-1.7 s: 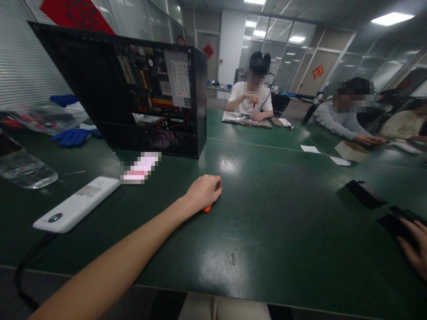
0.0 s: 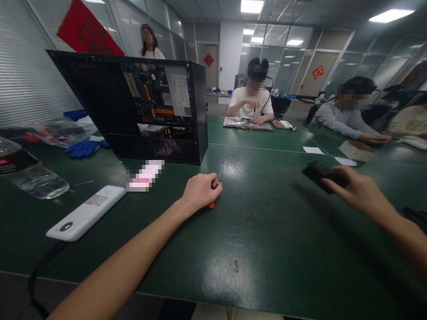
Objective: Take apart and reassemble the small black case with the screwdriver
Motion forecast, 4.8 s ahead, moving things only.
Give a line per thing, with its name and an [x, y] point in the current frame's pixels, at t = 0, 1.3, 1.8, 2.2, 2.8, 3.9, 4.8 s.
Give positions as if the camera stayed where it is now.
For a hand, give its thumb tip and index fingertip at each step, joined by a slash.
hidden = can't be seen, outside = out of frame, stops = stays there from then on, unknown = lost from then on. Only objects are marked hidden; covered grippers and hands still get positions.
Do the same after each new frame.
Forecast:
orange and black screwdriver: [215, 191] [273, 170] [260, 190] [256, 195] [263, 191] [252, 192] [254, 187]
small black case with green circuit board: [325, 177] [249, 209] [247, 209] [245, 208] [247, 208] stops
flat black case lid: [325, 172] [248, 206] [245, 206] [243, 205] [248, 206] stops
left hand: [219, 185]/[213, 190] [243, 216]/[249, 201] stops
right hand: [324, 182]/[327, 176] [274, 154]/[271, 157] [254, 183]/[256, 184] [251, 186]/[254, 186] [259, 182]/[261, 182] [248, 195]/[244, 196] [248, 191]/[250, 191]

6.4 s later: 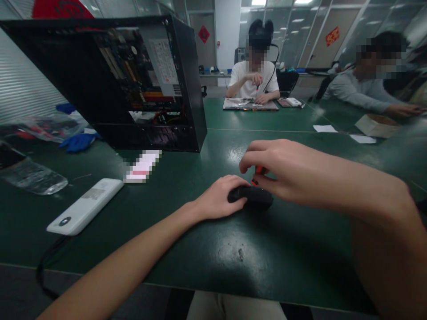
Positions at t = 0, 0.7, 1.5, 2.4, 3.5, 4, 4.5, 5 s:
orange and black screwdriver: [258, 174] [263, 177] [281, 165] [281, 166] [276, 166] [275, 168] [276, 170] [274, 173]
left hand: [245, 200]/[251, 189] [251, 202]/[254, 189] [256, 202]/[257, 189] stops
right hand: [254, 178]/[251, 181] [263, 177]/[266, 183] [281, 164]/[280, 167] [281, 163]/[279, 167] [275, 164]/[265, 162] [274, 170]/[267, 170] [270, 166]/[273, 167] [261, 163]/[274, 167]

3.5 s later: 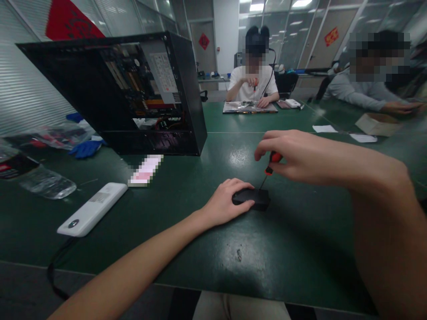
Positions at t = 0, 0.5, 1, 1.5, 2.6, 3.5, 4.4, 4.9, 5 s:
orange and black screwdriver: [271, 167] [269, 169] [271, 171] [270, 174] [267, 169] [268, 169] [307, 182] [303, 186] [297, 192]
right hand: [270, 165]/[261, 164] [268, 171]/[262, 171] [265, 167]/[269, 168] [257, 164]/[269, 169] [262, 170]/[265, 173] [263, 175]/[263, 169] [315, 168]/[318, 163] [302, 185]/[308, 183] [301, 194]/[306, 191]

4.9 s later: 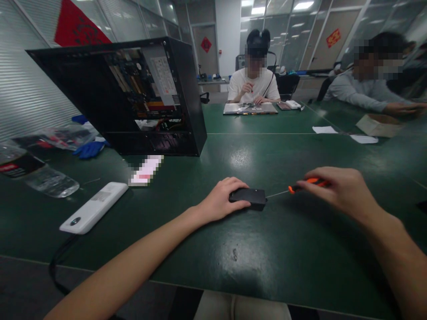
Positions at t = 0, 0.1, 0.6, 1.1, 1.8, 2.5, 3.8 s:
orange and black screwdriver: [299, 187] [294, 193] [292, 197] [291, 198] [296, 178] [261, 192] [261, 192]
flat black case lid: [250, 195] [249, 195] [248, 195] [248, 194] [246, 195] [245, 194] [245, 180]
left hand: [251, 205]/[250, 191] [250, 206]/[250, 191] [250, 206]/[249, 191] [245, 205]/[246, 189] [238, 203]/[242, 190] [238, 203]/[242, 190] [232, 177]/[234, 179]
right hand: [298, 185]/[304, 183] [297, 194]/[303, 192] [286, 204]/[296, 202] [284, 205]/[298, 207] [294, 184]/[295, 186] [259, 210]/[255, 191] [259, 180]/[257, 184]

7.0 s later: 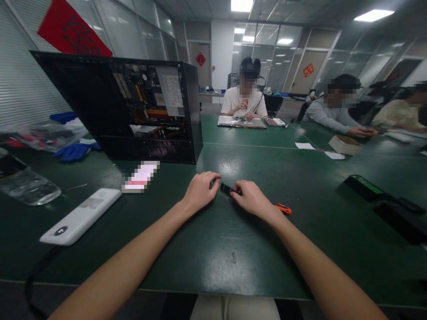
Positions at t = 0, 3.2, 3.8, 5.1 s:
orange and black screwdriver: [280, 208] [280, 208] [280, 208] [268, 191]
small black case: [400, 221] hidden [339, 196] [239, 206]
left hand: [218, 181]/[222, 180] [221, 183]/[224, 182] [229, 189]/[233, 181] [236, 212]/[239, 201]

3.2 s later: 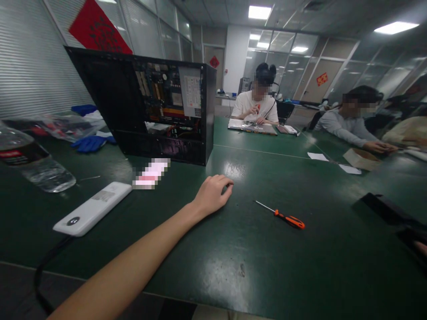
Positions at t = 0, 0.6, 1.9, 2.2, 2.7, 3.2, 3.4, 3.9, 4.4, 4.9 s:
orange and black screwdriver: [282, 216] [282, 216] [281, 200] [295, 188] [278, 202] [279, 199] [277, 200] [262, 189] stops
small black case: hidden [362, 213] [252, 213] stops
left hand: [232, 186]/[234, 186] [241, 193]/[244, 186] [247, 218]/[250, 206] [250, 219]/[255, 206] [248, 218]/[258, 207] stops

